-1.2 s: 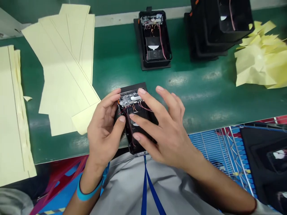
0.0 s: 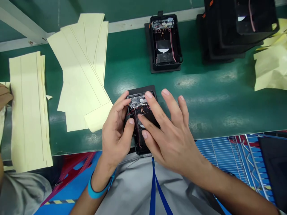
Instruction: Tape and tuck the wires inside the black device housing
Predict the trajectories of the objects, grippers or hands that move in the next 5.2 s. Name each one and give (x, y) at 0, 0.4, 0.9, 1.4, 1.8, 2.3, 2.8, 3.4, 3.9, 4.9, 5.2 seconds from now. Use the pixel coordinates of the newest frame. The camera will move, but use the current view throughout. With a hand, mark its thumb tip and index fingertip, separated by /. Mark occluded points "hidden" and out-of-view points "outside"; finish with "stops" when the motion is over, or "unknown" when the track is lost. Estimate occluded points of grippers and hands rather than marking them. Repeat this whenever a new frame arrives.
right hand: (146, 132)/(138, 116) (155, 123)/(142, 114) (151, 119)/(145, 108) (152, 115)/(147, 110) (155, 112)/(145, 109) (159, 117)/(146, 109) (151, 138)/(139, 114) (186, 102)/(171, 119) (165, 107)/(161, 120) (187, 103)/(175, 122) (185, 100)/(172, 118)

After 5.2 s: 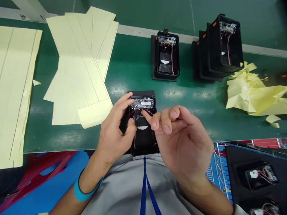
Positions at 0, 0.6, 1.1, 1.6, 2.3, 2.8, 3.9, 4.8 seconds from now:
right hand: (185, 106)/(176, 119) (184, 108)/(175, 120) (179, 113)/(156, 137) (188, 100)/(154, 132) (203, 100)/(181, 124) (204, 115)/(159, 140) (202, 108)/(178, 125) (142, 130)/(134, 111)

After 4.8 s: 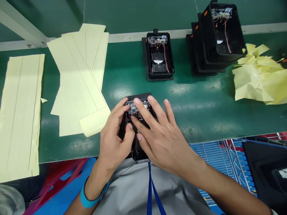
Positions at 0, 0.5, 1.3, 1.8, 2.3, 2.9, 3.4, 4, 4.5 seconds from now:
left hand: (132, 125)/(131, 106) (131, 124)/(131, 106) (131, 125)/(131, 106) (130, 124)/(130, 106) (131, 124)/(132, 105) (129, 124)/(128, 103) (129, 124)/(127, 102) (130, 123)/(127, 101) (130, 123)/(131, 103)

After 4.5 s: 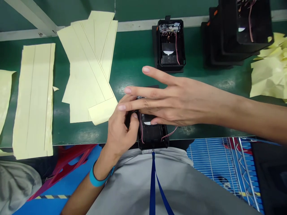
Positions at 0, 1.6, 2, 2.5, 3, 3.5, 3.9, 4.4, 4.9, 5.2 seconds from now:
right hand: (153, 119)/(133, 106) (166, 127)/(133, 97) (159, 99)/(163, 77) (168, 85)/(174, 69) (166, 109)/(140, 117) (143, 133)/(137, 108) (140, 140)/(136, 110) (140, 140)/(139, 111) (145, 131)/(142, 111) (145, 127)/(141, 108)

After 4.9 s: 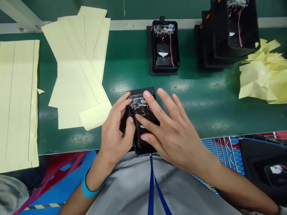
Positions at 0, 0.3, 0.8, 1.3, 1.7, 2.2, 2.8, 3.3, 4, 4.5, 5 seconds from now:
right hand: (141, 136)/(137, 115) (140, 132)/(136, 112) (174, 133)/(170, 120) (140, 137)/(139, 119) (144, 126)/(138, 110) (145, 125)/(136, 110) (146, 123)/(133, 109) (145, 127)/(137, 114) (145, 123)/(136, 111) (142, 126)/(135, 109) (147, 127)/(136, 114)

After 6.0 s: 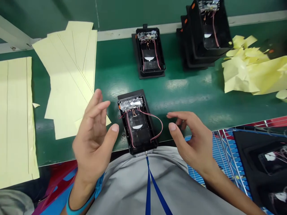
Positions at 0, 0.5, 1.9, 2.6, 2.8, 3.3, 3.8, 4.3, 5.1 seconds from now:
black device housing with circuit board and wires: (138, 124) (140, 124) (136, 127) (136, 125) (137, 125) (140, 125) (142, 124) (144, 122) (139, 128)
left hand: (121, 125)/(114, 102) (135, 113)/(143, 109) (135, 108)/(140, 109) (135, 107)/(140, 107) (135, 110)/(143, 103) (140, 115)/(148, 109) (139, 110)/(142, 111) (136, 109)/(140, 111) (130, 121)/(131, 121)
right hand: (170, 124)/(168, 116) (154, 133)/(154, 131) (155, 140)/(150, 135) (151, 129)/(149, 132) (149, 124)/(148, 127) (141, 116)/(145, 115) (149, 117)/(147, 113) (161, 133)/(162, 119) (158, 132)/(158, 126)

